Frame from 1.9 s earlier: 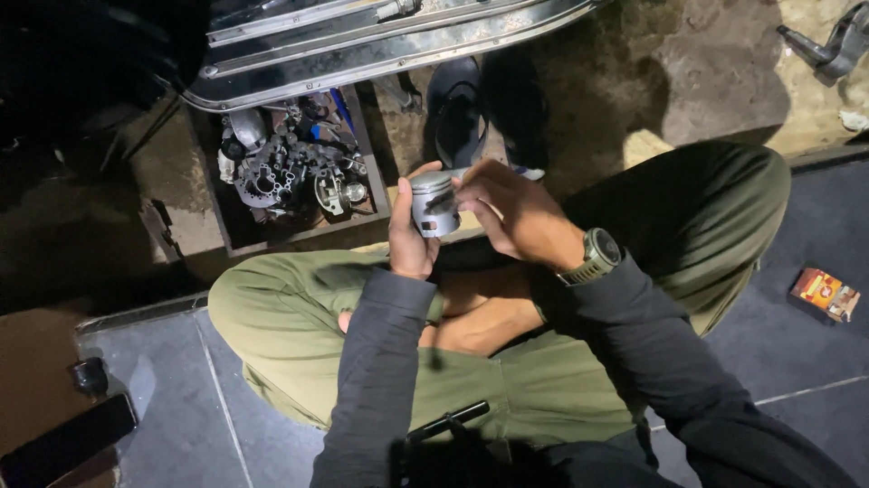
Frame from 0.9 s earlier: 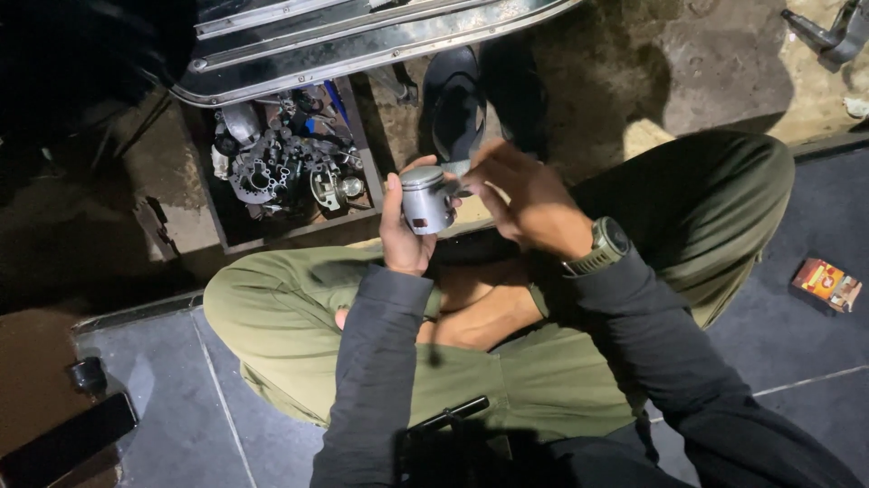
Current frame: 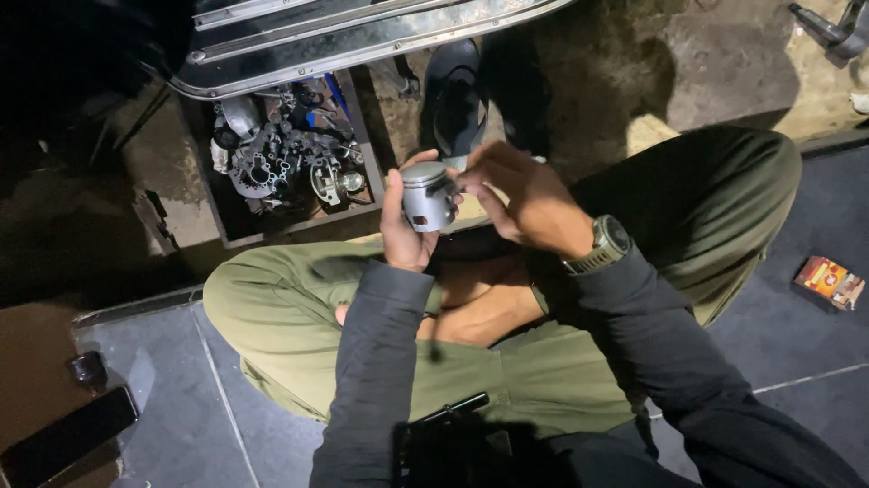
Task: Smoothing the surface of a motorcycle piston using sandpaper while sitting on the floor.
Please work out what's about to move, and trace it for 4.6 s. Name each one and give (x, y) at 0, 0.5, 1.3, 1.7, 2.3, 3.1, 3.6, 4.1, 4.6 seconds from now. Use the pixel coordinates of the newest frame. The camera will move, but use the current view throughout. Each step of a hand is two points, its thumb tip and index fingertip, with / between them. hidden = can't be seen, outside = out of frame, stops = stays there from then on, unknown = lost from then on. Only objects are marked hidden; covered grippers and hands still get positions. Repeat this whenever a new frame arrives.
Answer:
left hand: (386, 172)/(430, 151) (383, 173)/(427, 151) (392, 172)/(436, 151) (390, 172)/(435, 150) (383, 172)/(435, 153) (389, 172)/(442, 157) (388, 172)/(432, 154) (399, 177)/(437, 156) (405, 180)/(440, 147)

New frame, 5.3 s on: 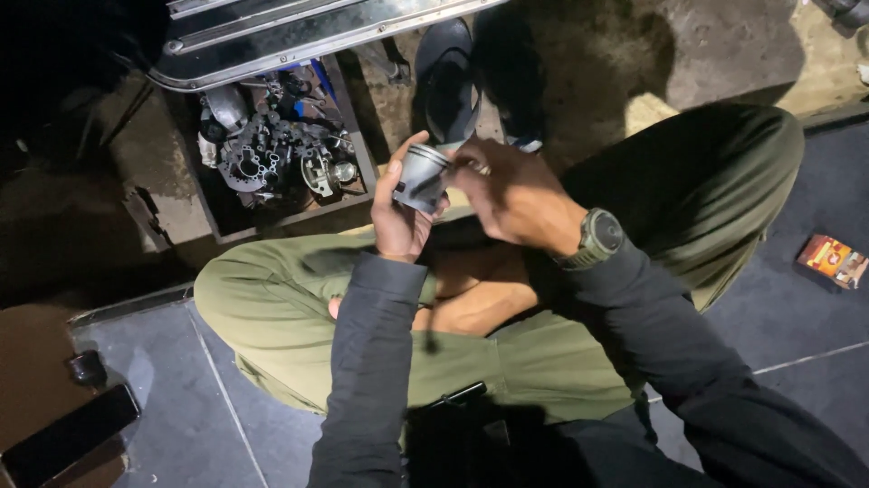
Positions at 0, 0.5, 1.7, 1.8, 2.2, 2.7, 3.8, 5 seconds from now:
right hand: (460, 186)/(458, 183) (474, 169)/(474, 170) (472, 170)/(465, 169) (459, 188)/(459, 187) (454, 193)/(450, 194) (458, 178)/(456, 178) (469, 169)/(460, 173) (478, 160)/(469, 161)

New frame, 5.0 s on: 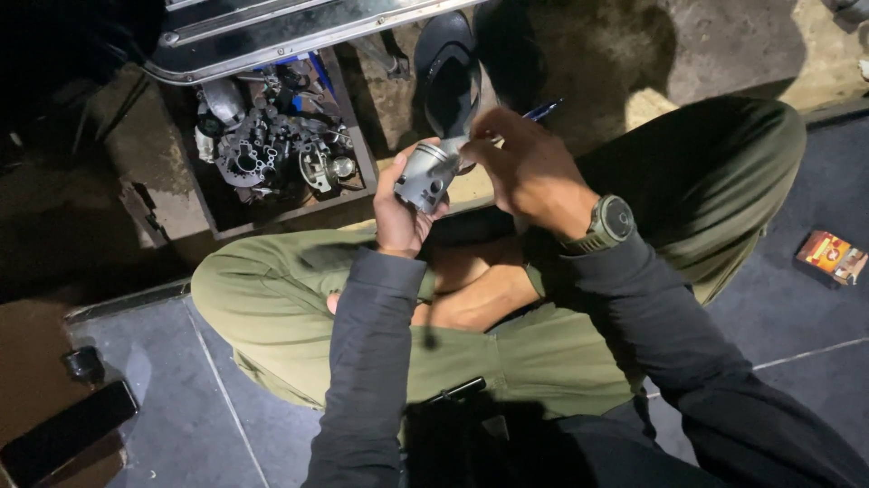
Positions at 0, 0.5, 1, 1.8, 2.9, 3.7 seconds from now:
right hand: (478, 156)/(468, 156) (483, 157)/(474, 159) (469, 165)/(458, 167) (482, 157)/(465, 154) (473, 162)/(474, 158) (480, 177)/(455, 172)

